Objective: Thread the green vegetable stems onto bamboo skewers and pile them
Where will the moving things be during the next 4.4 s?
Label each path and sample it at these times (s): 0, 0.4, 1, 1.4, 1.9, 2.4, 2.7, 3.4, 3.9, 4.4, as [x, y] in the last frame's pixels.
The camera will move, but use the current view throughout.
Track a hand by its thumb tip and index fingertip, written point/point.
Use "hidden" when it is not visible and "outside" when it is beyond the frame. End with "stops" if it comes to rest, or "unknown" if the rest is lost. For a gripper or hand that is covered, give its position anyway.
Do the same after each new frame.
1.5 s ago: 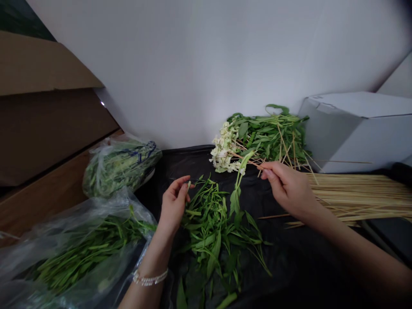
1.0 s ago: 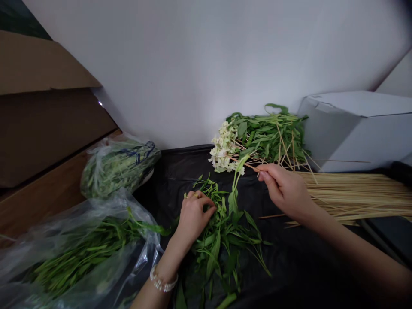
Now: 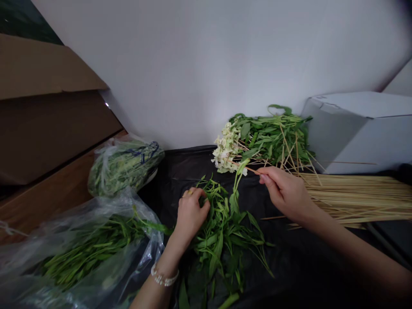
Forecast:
bamboo skewer with green stems: [248, 169] [248, 171] [245, 173] [248, 172] [252, 163] [252, 162] [253, 164] [251, 165] [230, 187] [247, 171]
thin green sprig: [203, 196] [208, 180] hidden hidden hidden hidden hidden hidden hidden hidden
leafy green stem: hidden hidden hidden hidden hidden hidden hidden [217, 196] [201, 184] [208, 206]
left hand: [205, 201]/[207, 200] [201, 186]/[201, 188] [204, 188]/[201, 185] [200, 187]/[201, 181] [232, 216]/[227, 208] [202, 200]/[210, 188] [198, 196]/[204, 196] [215, 200]/[215, 197] [202, 188]/[202, 184] [205, 203]/[208, 212]
right hand: [264, 179]/[255, 177] [263, 179]/[254, 178] [260, 182]/[251, 180] [262, 180]/[254, 179] [269, 173]/[261, 171] [269, 173]/[261, 172] [268, 174]/[260, 172] [267, 177]/[258, 174] [251, 193]/[244, 191] [263, 179]/[253, 178]

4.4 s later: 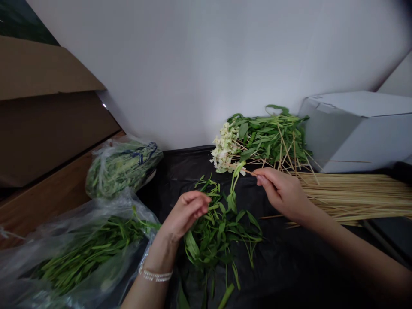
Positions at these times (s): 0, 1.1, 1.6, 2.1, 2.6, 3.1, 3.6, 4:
bamboo skewer with green stems: [246, 171] [227, 191] [226, 191] [226, 195] [227, 200] [229, 193] stops
leafy green stem: [207, 206] [203, 194] [205, 195] [207, 196] [221, 202] hidden hidden hidden
left hand: [204, 203]/[207, 212] [204, 190]/[204, 185] [207, 193]/[206, 187] [210, 195]/[208, 190] [222, 202]/[220, 197] [219, 219]/[231, 221] [219, 209]/[220, 210] [216, 207]/[223, 201]
right hand: [261, 179]/[252, 177] [248, 197]/[239, 194] [246, 197]/[238, 195] [244, 200]/[237, 200] [241, 203]/[234, 207] [243, 199]/[236, 201] stops

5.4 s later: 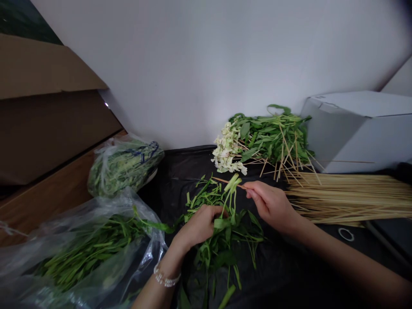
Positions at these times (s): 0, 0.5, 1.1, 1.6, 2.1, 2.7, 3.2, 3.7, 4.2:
bamboo skewer with green stems: [234, 184] [232, 186] [228, 191] [229, 191] [229, 191] [228, 192] [227, 196] [264, 177] [252, 183]
leafy green stem: hidden [205, 198] [211, 197] [210, 194] [210, 194] [211, 194] [218, 197] hidden hidden
right hand: [251, 193]/[242, 191] [251, 193]/[243, 193] [246, 197]/[239, 196] [246, 197]/[239, 196] [250, 197]/[240, 196] [246, 198]/[239, 198] [244, 199]/[237, 201] [270, 185]/[262, 187] [264, 189]/[255, 188]

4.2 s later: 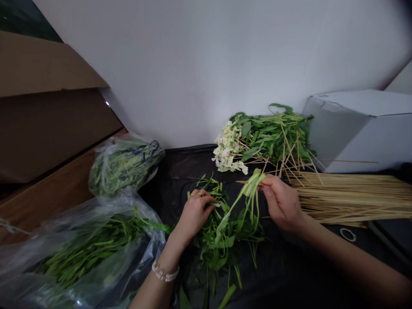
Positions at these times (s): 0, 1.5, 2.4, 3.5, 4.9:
bamboo skewer with green stems: [254, 182] [252, 179] [234, 187] [227, 194] [245, 174]
leafy green stem: hidden hidden [207, 187] [208, 197] hidden
right hand: [265, 188]/[256, 187] [264, 186]/[257, 185] [253, 194]/[245, 192] [248, 199]/[240, 197] [264, 186]/[254, 183]

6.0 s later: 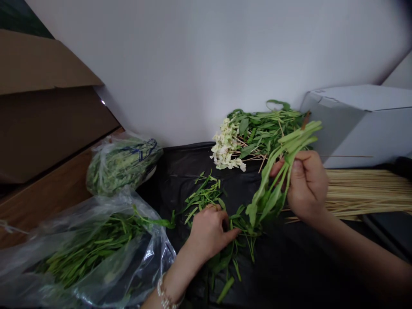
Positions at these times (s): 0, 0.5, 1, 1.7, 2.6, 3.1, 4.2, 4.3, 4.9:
bamboo skewer with green stems: [299, 140] [243, 170] [223, 190] [224, 189] [222, 194] [255, 152] [245, 160] [242, 164] [221, 191]
left hand: [236, 230]/[226, 231] [208, 190]/[205, 192] [204, 190]/[203, 186] [205, 190]/[205, 186] [214, 195]/[212, 193] [252, 241]/[259, 243] [191, 189]/[189, 189] [189, 186]/[187, 186] [199, 188]/[198, 184]
right hand: [293, 163]/[285, 166] [260, 181]/[252, 185] [244, 195]/[238, 196] [244, 194]/[238, 195] [241, 199]/[235, 201] [267, 166]/[262, 164] [263, 173]/[255, 174] [260, 177]/[252, 177] [244, 196]/[235, 196]

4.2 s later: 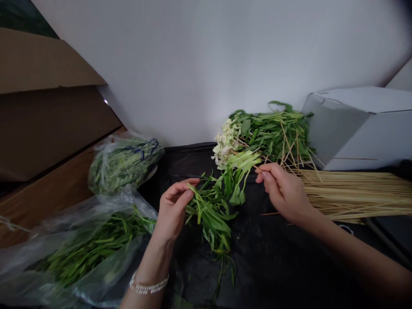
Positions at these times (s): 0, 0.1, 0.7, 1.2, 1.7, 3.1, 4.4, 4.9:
bamboo skewer with green stems: [248, 161] [245, 165] [223, 191] [223, 191] [223, 192] [233, 175] [223, 190] [223, 192]
leafy green stem: hidden hidden hidden hidden hidden [199, 204] [209, 202] [208, 203]
left hand: [193, 190]/[191, 190] [191, 187]/[189, 186] [201, 188]/[200, 185] [204, 191]/[202, 185] [204, 190]/[201, 185] [207, 206]/[205, 196] [204, 191]/[204, 186] [207, 192]/[206, 187]
right hand: [265, 175]/[257, 175] [263, 178]/[255, 179] [246, 197]/[237, 197] [245, 197]/[237, 197] [245, 198]/[237, 197] [253, 185]/[247, 187] [245, 196]/[239, 198] [244, 198]/[237, 200]

